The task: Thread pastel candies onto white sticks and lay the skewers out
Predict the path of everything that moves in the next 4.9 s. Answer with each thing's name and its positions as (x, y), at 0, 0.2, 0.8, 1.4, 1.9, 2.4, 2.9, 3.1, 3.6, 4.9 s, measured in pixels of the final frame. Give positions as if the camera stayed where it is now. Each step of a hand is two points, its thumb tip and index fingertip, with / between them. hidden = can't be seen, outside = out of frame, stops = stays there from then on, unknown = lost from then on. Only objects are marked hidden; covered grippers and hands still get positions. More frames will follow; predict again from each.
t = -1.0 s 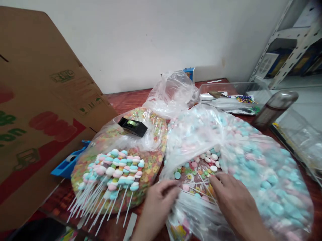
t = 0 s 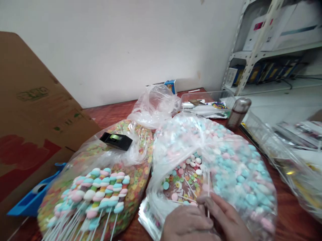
white skewer stick: (208, 195) (214, 179) (213, 174) (209, 172) (221, 173) (224, 182) (208, 184) (208, 185) (210, 187) (215, 179)
white marshmallow candy: hidden hidden hidden hidden (205, 173) (209, 181) (196, 172) (197, 173) (200, 174) (213, 178)
left hand: (205, 240)/(211, 236) (196, 207)/(202, 196) (179, 187)/(182, 190) (200, 173)/(205, 171) (203, 173)/(204, 172) (216, 185)/(212, 176) (200, 176)/(198, 169) (201, 177)/(198, 170) (202, 180)/(202, 170) (199, 167)/(202, 167)

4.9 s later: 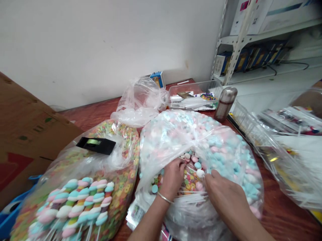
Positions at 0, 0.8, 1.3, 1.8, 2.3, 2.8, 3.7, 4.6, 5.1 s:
white skewer stick: (202, 175) (202, 174) (204, 185) (201, 185) (200, 186) (217, 172) (210, 169) (200, 190) (200, 192)
white marshmallow candy: (200, 173) (200, 172) (204, 185) (201, 185) (200, 186) (218, 172) (209, 168) (203, 194) (201, 193)
small gummy ring candies: hidden hidden (187, 180) (187, 177) (195, 184) (214, 166) (207, 162) (198, 188) (196, 187)
blue and white marshmallow candy: hidden hidden hidden hidden hidden hidden (201, 178) (184, 168) (187, 170)
left hand: (186, 164)/(189, 164) (184, 171)/(188, 168) (188, 185)/(193, 187) (190, 178)/(188, 178) (197, 182)/(196, 184) (201, 170)/(205, 170) (208, 185)/(203, 173) (188, 172)/(185, 164) (189, 173)/(188, 166)
right hand: (214, 183)/(209, 185) (207, 180)/(208, 186) (214, 192)/(215, 199) (209, 194)/(211, 201) (209, 197)/(200, 197) (220, 180)/(217, 186) (205, 179)/(203, 175) (211, 205)/(208, 216) (206, 203)/(203, 215)

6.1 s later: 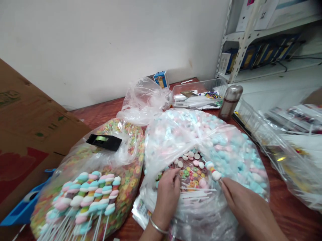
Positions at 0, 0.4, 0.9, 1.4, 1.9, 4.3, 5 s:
white skewer stick: (216, 175) (218, 181) (212, 186) (207, 191) (203, 192) (201, 164) (203, 166)
white marshmallow candy: (216, 175) (218, 181) (212, 186) (207, 192) (203, 193) (201, 164) (203, 166)
small gummy ring candies: (213, 170) (213, 176) (208, 180) (202, 187) (202, 187) (198, 161) (198, 164)
blue and white marshmallow candy: (210, 165) (210, 171) (204, 175) (197, 182) (201, 182) (195, 158) (194, 161)
small gummy ring candy: hidden hidden (192, 167) (192, 176) (200, 178) (192, 155) (190, 158)
left hand: (180, 177)/(184, 169) (196, 170)/(201, 170) (196, 169)/(197, 168) (193, 180)/(196, 176) (197, 184)/(199, 177) (190, 161)/(194, 157) (200, 177)/(204, 175)
right hand: (220, 185)/(222, 194) (224, 191)/(227, 202) (220, 196)/(221, 205) (217, 200)/(211, 204) (209, 200)/(205, 207) (204, 172)/(200, 175) (208, 173)/(200, 166)

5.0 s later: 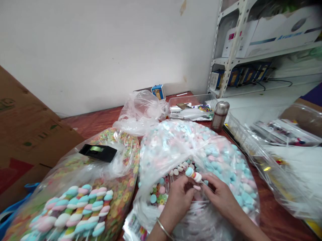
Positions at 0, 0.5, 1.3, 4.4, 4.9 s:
white skewer stick: (198, 177) (199, 180) (207, 196) outside outside
white marshmallow candy: (198, 177) (199, 180) (210, 198) hidden hidden
small gummy ring candies: (194, 175) (196, 177) (205, 193) hidden hidden
blue and white marshmallow candy: (190, 172) (192, 173) (201, 187) hidden hidden
small gummy ring candy: (186, 169) (189, 170) (197, 184) hidden hidden
pink marshmallow candy: (197, 187) (197, 190) (185, 177) (1, 225) hidden
left hand: (196, 189)/(199, 187) (199, 190)/(197, 190) (189, 177)/(185, 177) (16, 219)/(28, 208) unknown
right hand: (203, 184)/(195, 177) (201, 190)/(195, 187) (217, 210)/(212, 210) unknown

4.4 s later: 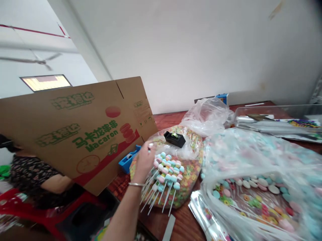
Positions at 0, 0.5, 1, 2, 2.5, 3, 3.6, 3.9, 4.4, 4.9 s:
white skewer stick: (147, 164) (154, 164) (154, 164) hidden hidden hidden hidden hidden hidden hidden
white skewer stick: hidden hidden hidden (299, 205) outside (290, 197) (289, 197) (310, 199) (305, 201) (279, 201)
blue and white marshmallow candy: hidden hidden hidden hidden hidden (268, 190) (272, 189) (280, 189) (280, 191) (262, 180)
clear bag of pastel marshmallows: (262, 184) (262, 184) (262, 184) (283, 189) (298, 193) (300, 189) stops

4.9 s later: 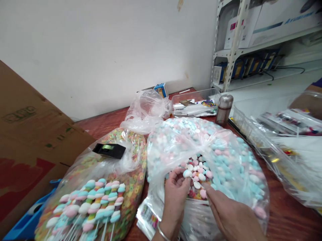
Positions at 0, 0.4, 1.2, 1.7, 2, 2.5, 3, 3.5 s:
white skewer stick: (199, 184) (200, 185) (207, 188) (207, 194) (204, 193) (207, 194) (208, 187) (209, 190)
blue and white marshmallow candy: (187, 174) (189, 175) (204, 183) (205, 194) (203, 193) (206, 193) (207, 184) (207, 189)
left hand: (192, 176)/(186, 170) (193, 178)/(189, 173) (194, 195)/(194, 179) (194, 194)/(198, 195) (194, 194)/(197, 195) (194, 191)/(197, 191) (195, 189)/(198, 188) (205, 189)/(205, 183)
right hand: (212, 200)/(202, 185) (211, 198)/(202, 184) (211, 190)/(211, 196) (222, 202)/(213, 203) (215, 201)/(210, 203) (220, 206)/(213, 209) (214, 191)/(213, 199) (217, 199)/(213, 203)

